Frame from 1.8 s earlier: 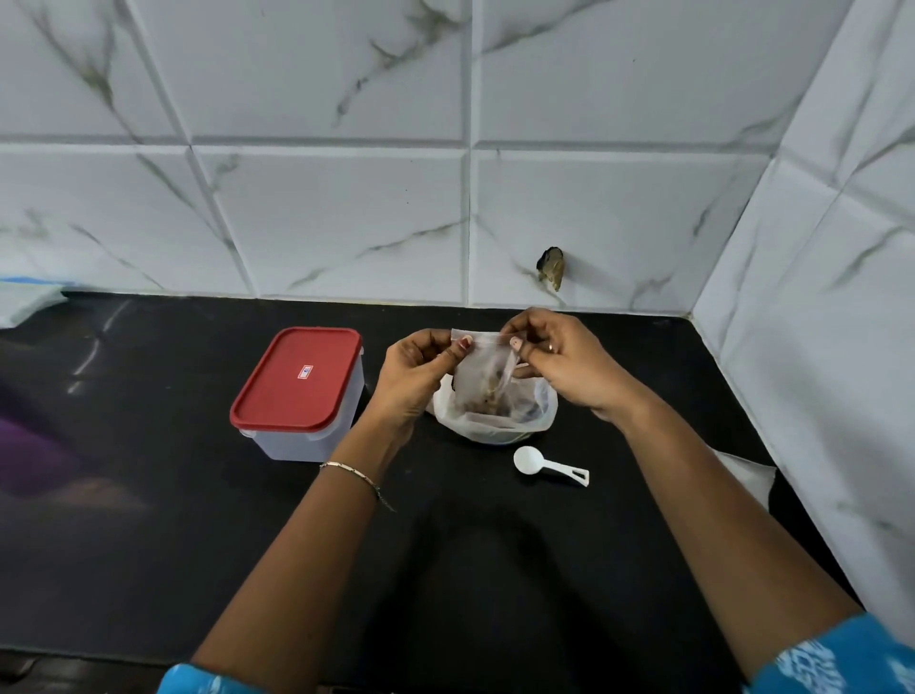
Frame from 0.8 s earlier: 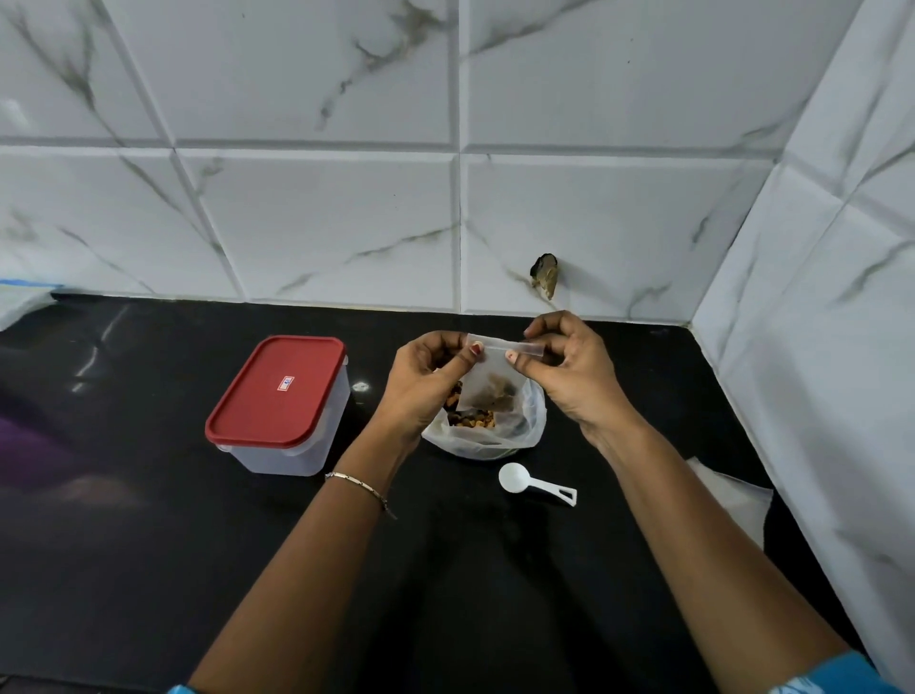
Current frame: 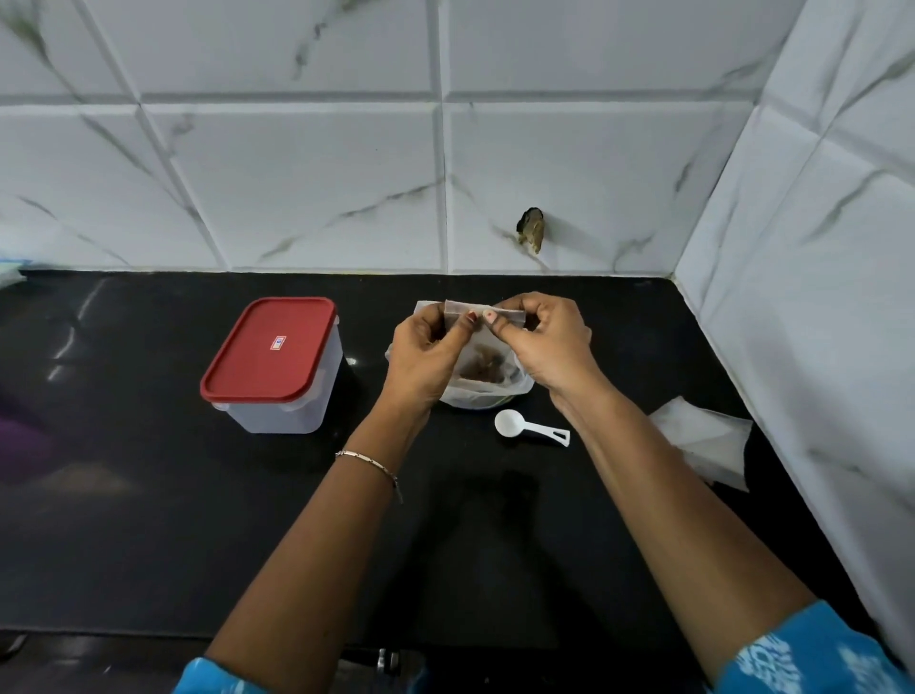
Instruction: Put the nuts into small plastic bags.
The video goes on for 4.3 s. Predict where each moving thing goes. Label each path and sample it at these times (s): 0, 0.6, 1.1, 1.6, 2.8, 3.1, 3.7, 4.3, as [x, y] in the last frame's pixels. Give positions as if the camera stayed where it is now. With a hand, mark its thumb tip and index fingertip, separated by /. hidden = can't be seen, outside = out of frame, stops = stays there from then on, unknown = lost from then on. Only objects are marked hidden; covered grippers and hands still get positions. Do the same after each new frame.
small clear zip bag: [480, 343] [457, 368] [434, 397] [411, 436] [326, 465] stops
left hand: [471, 317]/[477, 318] [435, 345]/[438, 346] [421, 369]/[425, 368] [390, 405]/[393, 406] [320, 430]/[295, 420] [516, 434]/[497, 404] [654, 431]/[651, 412] [646, 424]/[648, 410]
right hand: [480, 309]/[484, 316] [466, 334]/[471, 337] [434, 379]/[444, 370] [421, 405]/[428, 410] [400, 451]/[399, 459] [571, 436]/[569, 435] [724, 441]/[722, 417] [714, 445]/[719, 420]

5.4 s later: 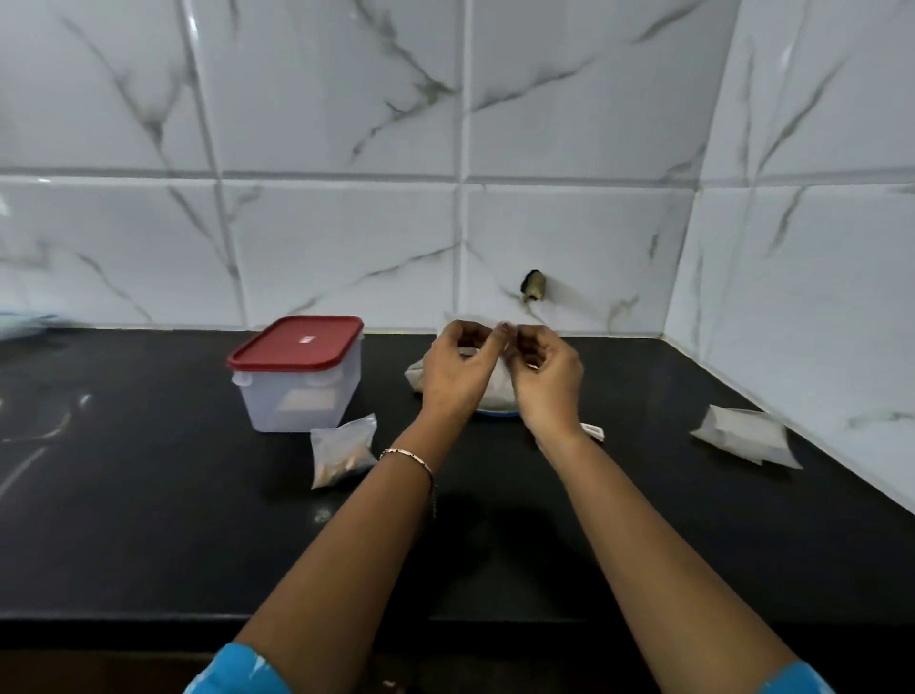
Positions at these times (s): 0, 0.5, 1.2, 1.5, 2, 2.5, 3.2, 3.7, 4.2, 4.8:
small clear zip bag: [500, 375] [476, 360] [481, 351] [483, 355] [488, 364] [494, 368] [473, 362] [480, 359] [473, 357] [487, 363]
left hand: [506, 323]/[494, 336] [475, 331]/[473, 343] [481, 350]/[483, 355] [481, 362]/[480, 366] [474, 361]/[475, 366] [485, 373]/[481, 378] [482, 378]/[469, 335] [448, 375]/[449, 343] [443, 339]/[447, 349] [496, 397]/[478, 318]
right hand: [504, 341]/[506, 333] [485, 366]/[475, 342] [485, 343]/[486, 352] [491, 359]/[484, 363] [497, 361]/[503, 358] [513, 353]/[513, 346] [478, 370]/[477, 343] [510, 356]/[499, 340] [498, 362]/[496, 343] [472, 368]/[490, 348]

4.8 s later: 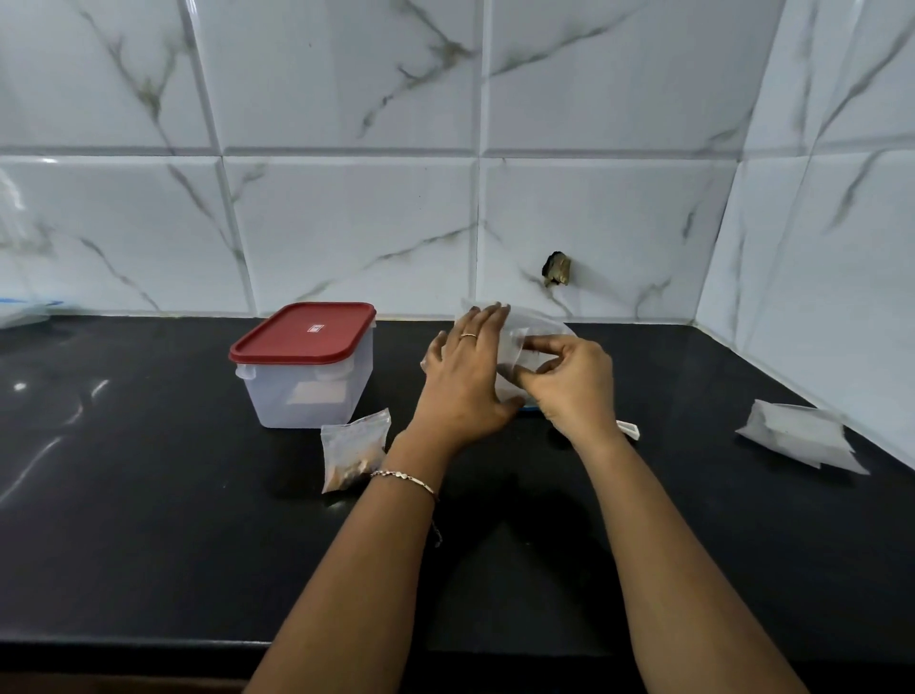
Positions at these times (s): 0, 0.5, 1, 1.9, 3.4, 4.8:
small clear zip bag: [512, 355] [502, 366] [479, 352] [457, 346] [465, 375] [466, 376]
white plastic measuring spoon: [623, 428] [623, 428] [623, 428] [590, 343] [522, 352] [508, 358]
left hand: [522, 392]/[502, 305] [513, 391]/[506, 326] [521, 370]/[491, 344] [491, 358]/[454, 341] [483, 400]/[455, 359] [483, 404]/[468, 369]
right hand: [496, 361]/[516, 338] [481, 373]/[502, 356] [588, 328]/[585, 330] [601, 357]/[580, 365] [542, 363]/[517, 357] [535, 377]/[516, 373]

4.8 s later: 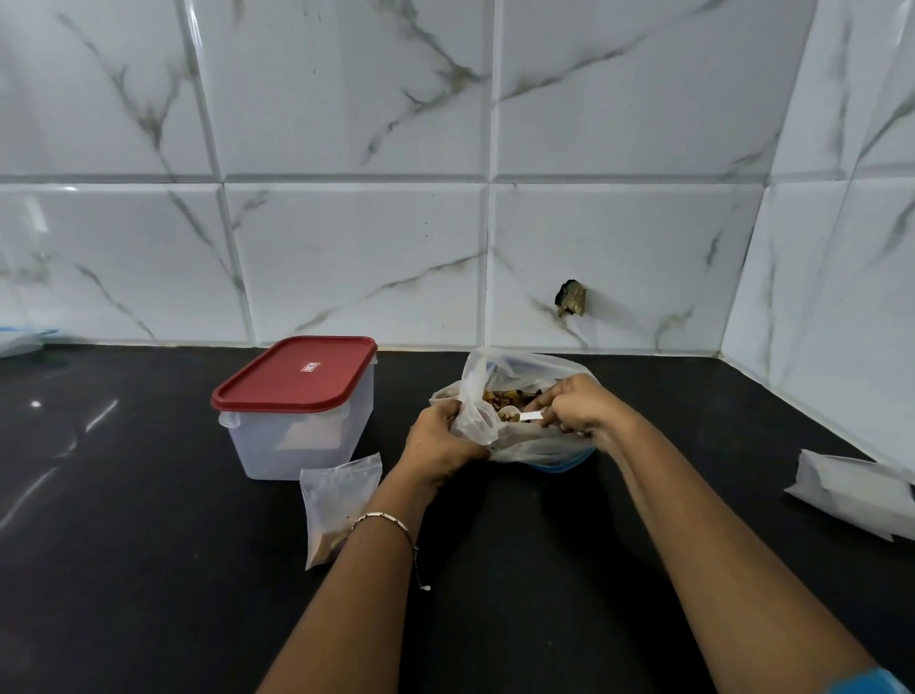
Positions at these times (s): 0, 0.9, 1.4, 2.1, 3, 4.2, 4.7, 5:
small clear zip bag: [475, 419] [477, 412] [485, 409] [486, 411] [480, 401] [468, 373] [477, 366] [481, 372]
white plastic measuring spoon: [525, 415] [543, 404] [551, 387] [532, 393] [507, 387] [485, 355] [502, 332] [523, 324]
left hand: [494, 453]/[477, 411] [501, 446]/[485, 408] [512, 427]/[465, 388] [533, 432]/[476, 395] [524, 405]/[477, 382] [499, 370]/[482, 350] [502, 370]/[486, 349] [507, 372]/[487, 353]
right hand: [551, 420]/[530, 415] [561, 410]/[538, 401] [572, 391]/[553, 387] [544, 393]/[530, 391] [505, 392]/[505, 371] [490, 360]/[487, 346] [500, 335]/[504, 322] [549, 305]/[548, 309]

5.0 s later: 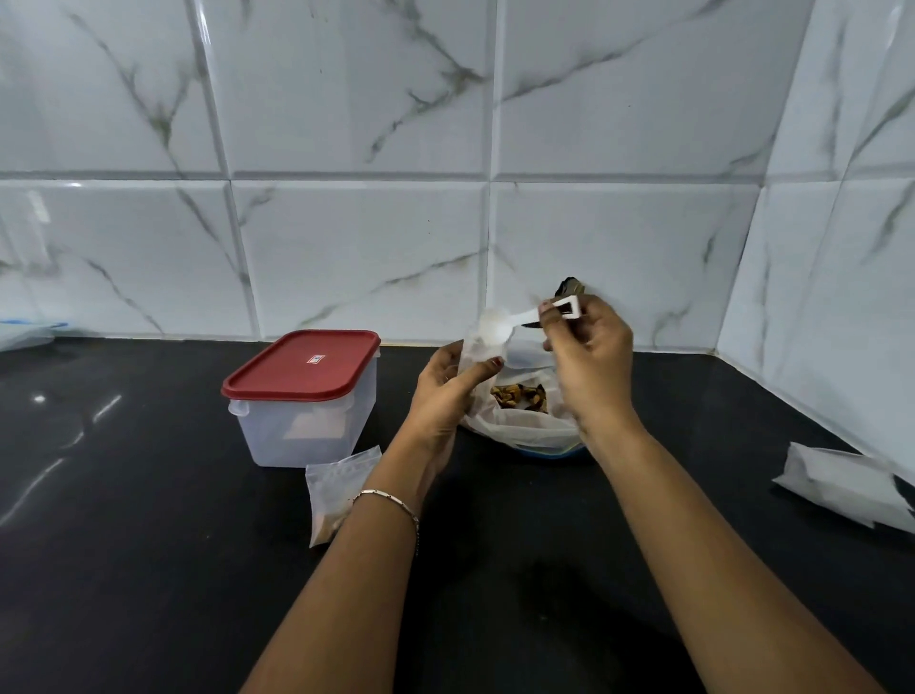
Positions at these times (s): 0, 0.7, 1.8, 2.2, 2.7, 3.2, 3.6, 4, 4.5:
small clear zip bag: [480, 365] [455, 380] [460, 388] [463, 382] [478, 382] [475, 379] [472, 378] [469, 379] [479, 389]
white plastic measuring spoon: [520, 318] [537, 382] [510, 402] [522, 387] [532, 352] [507, 351] [491, 341] [551, 334] [623, 437]
left hand: [506, 365]/[486, 347] [473, 366]/[470, 365] [477, 374]/[480, 371] [480, 371]/[479, 365] [498, 388]/[486, 373] [497, 385]/[485, 369] [495, 376]/[480, 362] [489, 371]/[478, 360] [500, 377]/[490, 371]
right hand: [546, 300]/[545, 303] [541, 378]/[542, 378] [528, 400]/[521, 396] [544, 392]/[534, 385] [553, 361]/[548, 357] [505, 350]/[500, 339] [509, 336]/[508, 332] [580, 320]/[578, 312] [639, 408]/[627, 410]

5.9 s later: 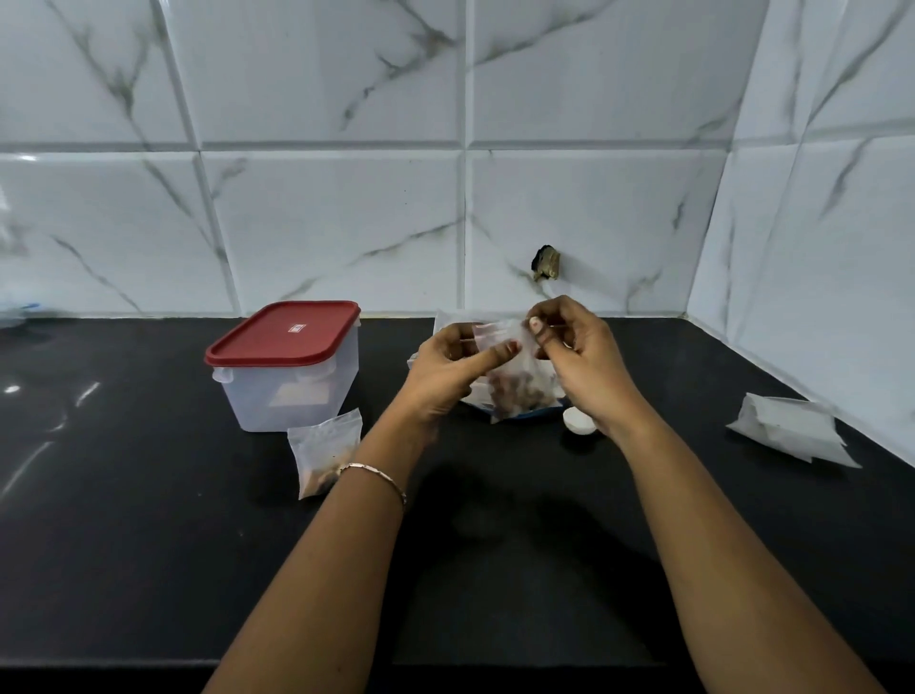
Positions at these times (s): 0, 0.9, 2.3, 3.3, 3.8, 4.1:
small clear zip bag: [508, 371] [502, 375] [508, 373] [381, 382] [295, 469] [286, 474]
left hand: [511, 344]/[500, 335] [485, 333]/[486, 340] [498, 339]/[498, 341] [348, 345]/[343, 357] [279, 422]/[273, 432] [274, 402]/[255, 384]
right hand: [529, 321]/[525, 320] [519, 341]/[541, 319] [525, 334]/[564, 317] [430, 338]/[463, 314] [333, 427]/[354, 408] [331, 426]/[357, 424]

